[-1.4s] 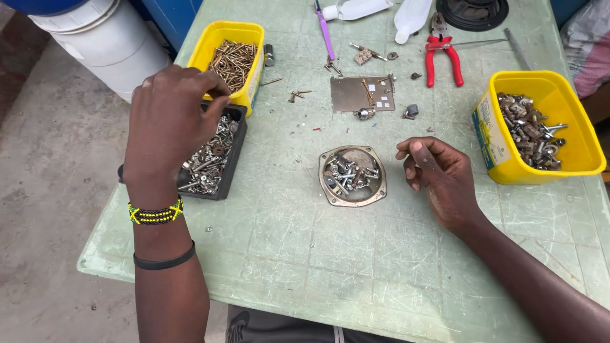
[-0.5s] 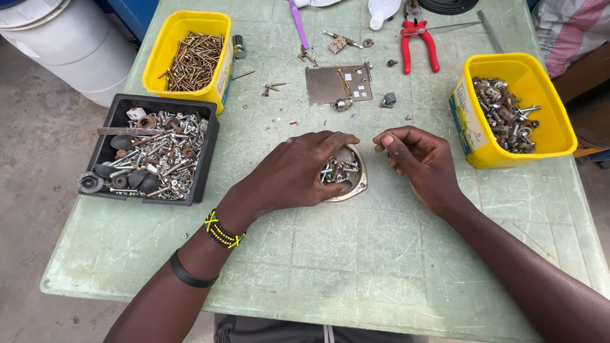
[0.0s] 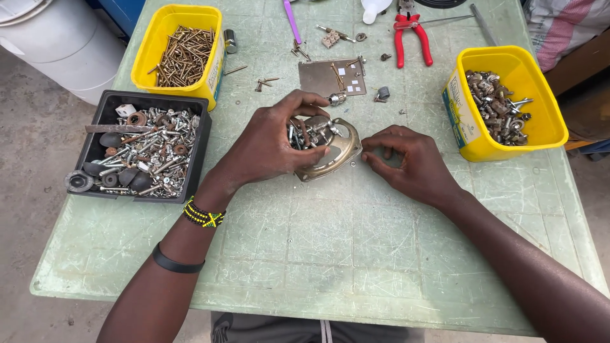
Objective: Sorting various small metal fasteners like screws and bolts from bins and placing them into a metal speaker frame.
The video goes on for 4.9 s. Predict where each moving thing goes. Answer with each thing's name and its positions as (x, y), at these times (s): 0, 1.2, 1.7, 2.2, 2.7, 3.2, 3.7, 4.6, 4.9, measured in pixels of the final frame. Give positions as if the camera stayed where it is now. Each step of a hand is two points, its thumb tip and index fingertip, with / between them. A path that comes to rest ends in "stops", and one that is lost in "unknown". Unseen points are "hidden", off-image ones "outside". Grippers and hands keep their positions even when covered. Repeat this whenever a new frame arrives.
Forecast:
metal speaker frame holding fasteners: (324, 149) (330, 166) (330, 166) (330, 166) (330, 166) (330, 166) (330, 165) (305, 128) (296, 107)
tiny metal fastener: (353, 164) (359, 149) (359, 152) hidden hidden hidden hidden hidden hidden
left hand: (328, 157)/(324, 103) (349, 143)/(359, 130) (356, 156)/(359, 146) (218, 81)/(214, 77) (283, 135)/(289, 137) (283, 170)/(305, 165) (295, 177)/(298, 150) (299, 157)/(299, 107) (291, 138)/(283, 83)
right hand: (366, 154)/(361, 143) (367, 148)/(372, 131) (362, 155)/(368, 133) (376, 144)/(372, 133) (363, 173)/(344, 134) (361, 183)/(346, 140) (364, 174)/(350, 132) (358, 163)/(355, 126) (349, 161)/(341, 147)

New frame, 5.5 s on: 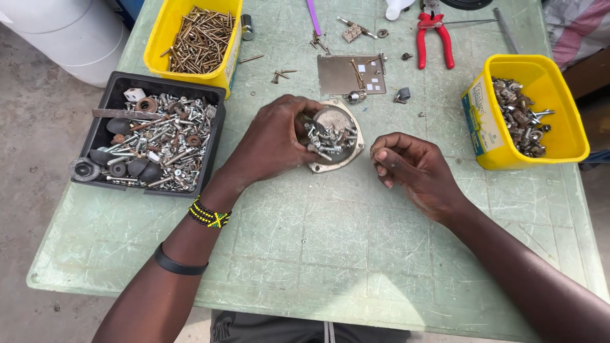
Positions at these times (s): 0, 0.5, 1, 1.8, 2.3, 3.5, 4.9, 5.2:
metal speaker frame holding fasteners: (332, 136) (353, 176) stops
small dark screw: (372, 157) (394, 147) (375, 156) (320, 95) hidden hidden hidden hidden
small bunch of silver screws: hidden hidden hidden hidden hidden (372, 175) (377, 164) (375, 171)
left hand: (322, 161)/(324, 108) (344, 190)/(360, 124) (368, 156)/(369, 158) (317, 101)/(317, 92) (307, 82)/(315, 74) (370, 140)/(370, 149) (370, 146)/(367, 153) (369, 145)/(366, 152)
right hand: (379, 154)/(370, 153) (400, 155)/(405, 145) (375, 166)/(384, 154) (390, 152)/(394, 138) (388, 166)/(384, 145) (375, 179)/(372, 164) (379, 171)/(374, 156) (374, 172)/(371, 159)

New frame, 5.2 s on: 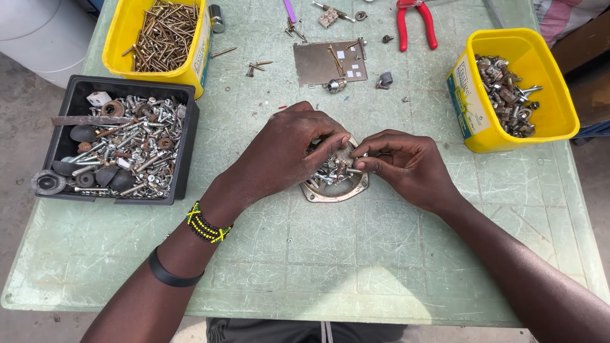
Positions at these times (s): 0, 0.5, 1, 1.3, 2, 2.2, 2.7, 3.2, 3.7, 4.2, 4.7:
small bunch of silver screws: (357, 162) (373, 143) (370, 150) (368, 152) (369, 151) (371, 147) (375, 145) (374, 145) (371, 149) (374, 147) (366, 156)
left hand: (346, 136)/(345, 144) (367, 151)/(377, 141) (363, 147)/(369, 137) (305, 100)/(307, 89) (282, 127)/(282, 113) (365, 172)/(365, 144) (366, 152)/(373, 140) (304, 123)/(304, 115) (146, 117)/(159, 105) (375, 159)/(384, 147) (369, 149)/(366, 144)
right hand: (357, 163)/(353, 150) (380, 143)/(365, 130) (375, 152)/(360, 134) (375, 156)/(363, 139) (377, 159)/(366, 141) (379, 154)/(368, 135) (376, 157)/(367, 129) (378, 152)/(370, 131) (375, 158)/(367, 136) (383, 151)/(369, 132) (377, 160)/(362, 144)

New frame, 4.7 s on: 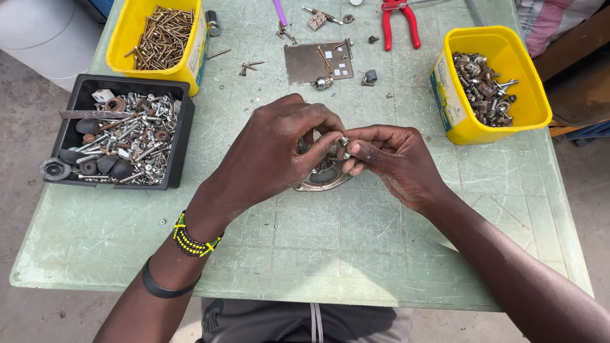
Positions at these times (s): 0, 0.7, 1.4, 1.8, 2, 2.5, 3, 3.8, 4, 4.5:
small bunch of silver screws: (345, 148) (349, 135) (348, 145) hidden hidden hidden hidden hidden hidden hidden
left hand: (340, 137)/(337, 131) (137, 104)/(143, 97) (333, 141)/(323, 129) (178, 119)/(177, 106) (169, 117)/(165, 107) (340, 140)/(336, 129) (342, 133)/(345, 125) (147, 94)/(146, 83) (145, 89)/(144, 80) (325, 136)/(328, 117)
right hand: (354, 150)/(342, 137) (357, 140)/(351, 123) (352, 147)/(355, 133) (332, 165)/(328, 157) (332, 162)/(329, 153) (343, 150)/(341, 138) (353, 137)/(350, 125) (331, 168)/(330, 164) (333, 167)/(331, 164) (347, 154)/(351, 140)

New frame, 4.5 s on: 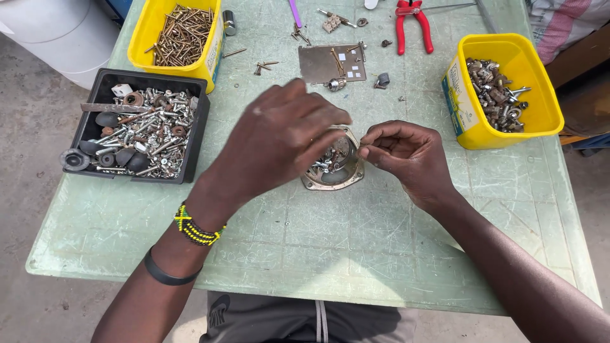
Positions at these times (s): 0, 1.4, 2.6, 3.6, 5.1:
left hand: (341, 136)/(345, 118) (161, 90)/(169, 78) (241, 93)/(240, 76) (303, 143)/(314, 141) (287, 100)/(292, 95)
right hand: (361, 155)/(364, 142) (352, 158)/(358, 141) (362, 143)/(364, 134) (346, 159)/(347, 149) (344, 153)/(343, 145)

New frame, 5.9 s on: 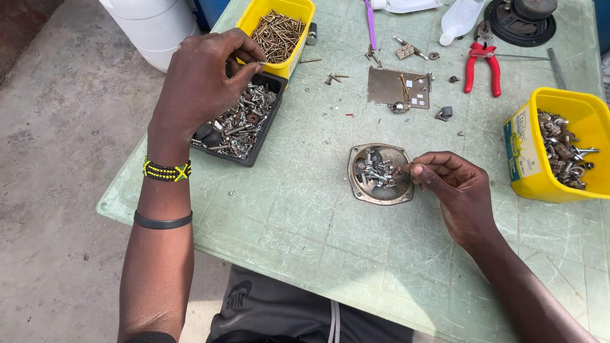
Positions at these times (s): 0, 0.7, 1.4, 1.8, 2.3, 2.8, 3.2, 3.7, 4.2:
long silver bolt: hidden hidden hidden hidden hidden (407, 170) (408, 166) (406, 164) (408, 155)
left hand: (257, 68)/(258, 61) (362, 182)/(381, 150) (389, 187)/(394, 174) (388, 181)/(396, 176) (390, 171)/(396, 173) (394, 160)/(393, 168) (402, 168)/(399, 164) (400, 160)/(395, 157) (412, 167)/(410, 142)
right hand: (415, 173)/(415, 163) (395, 195)/(404, 155) (397, 180)/(397, 172) (397, 181)/(397, 173) (401, 179)/(401, 173) (416, 169)/(412, 163) (420, 160)/(415, 155) (422, 157)/(420, 151) (431, 153)/(426, 145)

